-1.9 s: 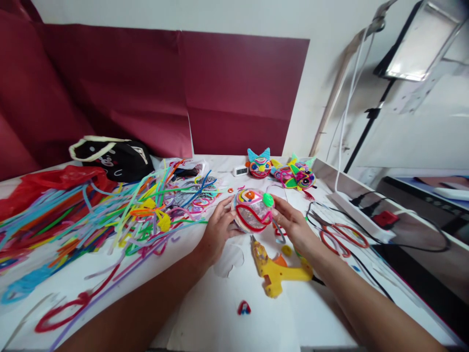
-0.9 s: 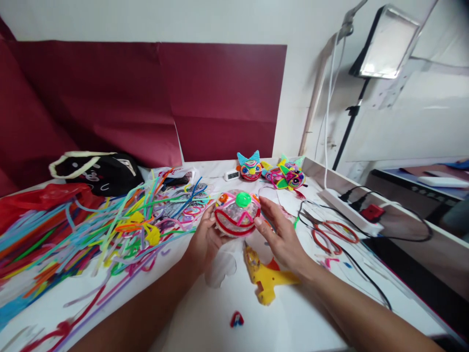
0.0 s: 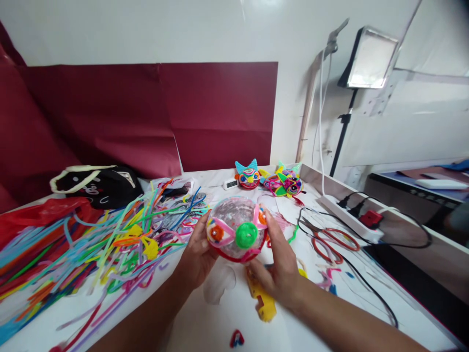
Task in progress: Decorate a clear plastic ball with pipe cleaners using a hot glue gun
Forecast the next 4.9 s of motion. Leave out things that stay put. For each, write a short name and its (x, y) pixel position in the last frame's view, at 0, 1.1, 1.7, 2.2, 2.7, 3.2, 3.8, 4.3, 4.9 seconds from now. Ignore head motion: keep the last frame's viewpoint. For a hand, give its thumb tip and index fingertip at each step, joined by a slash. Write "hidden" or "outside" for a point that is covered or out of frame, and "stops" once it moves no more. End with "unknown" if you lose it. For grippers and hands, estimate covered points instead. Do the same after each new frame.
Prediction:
clear plastic ball decorated with pipe cleaners: (237, 230) (233, 233) (231, 233) (229, 232) (225, 235) (224, 231) stops
right hand: (247, 257)/(270, 218) (248, 256)/(260, 226) unknown

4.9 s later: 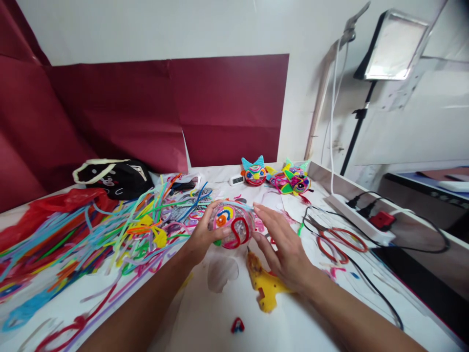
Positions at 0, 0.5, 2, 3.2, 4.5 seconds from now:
yellow hot glue gun: (267, 285) (267, 285) (273, 264) (268, 257) (272, 260)
light blue pipe cleaner: (240, 204) (249, 187) (270, 214) (272, 218) (277, 218)
left hand: (230, 229)/(223, 202) (227, 231)/(220, 202) (237, 240)/(230, 205) (240, 242)/(232, 209) (241, 244)/(232, 208)
right hand: (258, 235)/(253, 211) (279, 231)/(269, 216) (282, 283)/(269, 254) (276, 271)/(268, 263) (280, 276)/(273, 264)

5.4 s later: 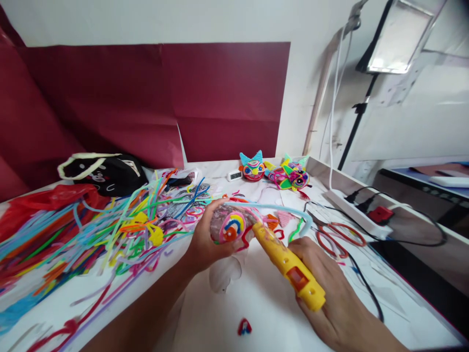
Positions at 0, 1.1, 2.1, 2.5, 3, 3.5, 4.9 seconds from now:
clear plastic ball decorated with pipe cleaners: (230, 226) (230, 224) (232, 225) (233, 224) (228, 216) (232, 220) (239, 227)
yellow hot glue gun: (287, 264) (292, 270) (293, 270) (291, 278) (278, 289) (272, 290) (272, 290)
light blue pipe cleaner: (277, 206) (272, 199) (276, 204) (271, 199) (256, 178) (259, 178) (269, 191)
left hand: (240, 242)/(226, 202) (240, 240)/(224, 201) (240, 243)/(226, 202) (240, 241)/(226, 202) (228, 226)/(216, 195) (233, 231)/(220, 198) (241, 242)/(230, 202)
right hand: (294, 279)/(286, 269) (300, 283)/(290, 271) (297, 283)/(289, 271) (294, 291)/(286, 264) (302, 299)/(280, 281) (271, 251)/(262, 226) (259, 231)/(254, 214)

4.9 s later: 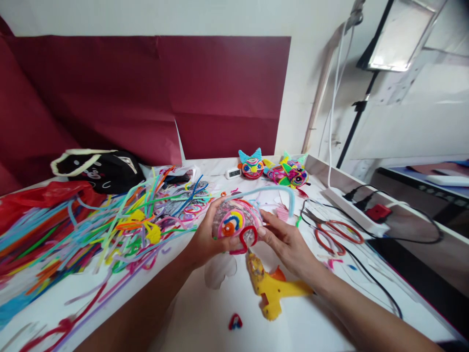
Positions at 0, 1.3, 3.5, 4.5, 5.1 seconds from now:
clear plastic ball decorated with pipe cleaners: (237, 225) (241, 230) (264, 218) (264, 213) (258, 218)
light blue pipe cleaner: (268, 189) (275, 198) hidden (283, 172) (283, 178)
right hand: (258, 229)/(253, 211) (260, 234)/(256, 221) (260, 240)/(270, 207) (275, 233)/(271, 205) (265, 248)/(262, 210)

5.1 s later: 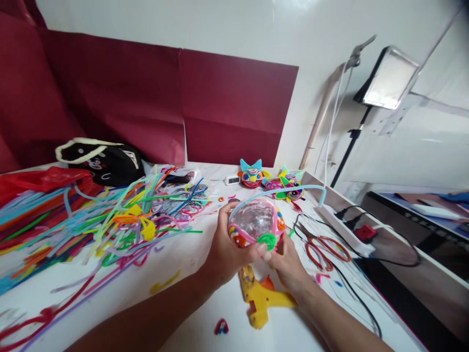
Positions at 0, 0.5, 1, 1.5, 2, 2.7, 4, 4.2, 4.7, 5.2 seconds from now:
clear plastic ball decorated with pipe cleaners: (256, 224) (249, 223) (252, 230) (251, 229) (253, 233) (255, 236) (254, 232) (254, 231) (245, 226) (245, 221)
light blue pipe cleaner: (282, 190) (283, 194) (283, 205) (283, 221) (280, 220) (286, 217) (272, 214) (273, 215) (279, 216) (278, 217)
left hand: (263, 246)/(239, 207) (259, 247)/(235, 201) (259, 255)/(238, 205) (259, 256)/(242, 206) (261, 262)/(246, 208) (260, 266)/(247, 211) (262, 263)/(242, 205) (261, 261)/(240, 203) (246, 248)/(226, 203) (238, 236)/(230, 206)
right hand: (260, 253)/(259, 218) (298, 222)/(303, 206) (305, 211)/(296, 203) (306, 229)/(304, 234) (305, 225)/(307, 231) (309, 219)/(311, 224) (285, 223)/(285, 233) (285, 224)/(285, 233) (284, 223)/(283, 233) (281, 224)/(281, 238)

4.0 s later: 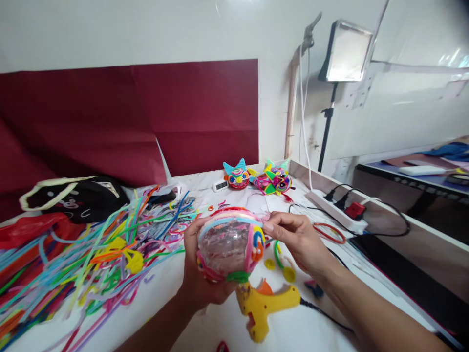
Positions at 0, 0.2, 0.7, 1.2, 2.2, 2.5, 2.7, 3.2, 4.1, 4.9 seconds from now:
clear plastic ball decorated with pipe cleaners: (229, 246) (229, 246) (225, 239) (222, 235) (230, 232) stops
light blue pipe cleaner: (249, 220) (250, 221) (256, 221) (256, 222) (261, 235) (264, 237) (263, 237) (261, 243) (251, 238) (252, 234)
left hand: (243, 279)/(211, 220) (241, 277)/(209, 219) (227, 264)/(202, 219) (213, 255)/(206, 221) (210, 231)/(224, 219) (213, 227)/(229, 219) (214, 226)/(233, 221) (215, 224)/(241, 228) (211, 222)/(232, 225) (212, 228)/(230, 223)
right hand: (263, 228)/(267, 237) (261, 229)/(267, 237) (260, 228)/(264, 238) (257, 230)/(264, 243) (258, 230)/(259, 241) (261, 229)/(259, 241) (261, 231)/(258, 240) (259, 237)/(260, 245) (251, 251)/(253, 246) (243, 255)/(252, 250)

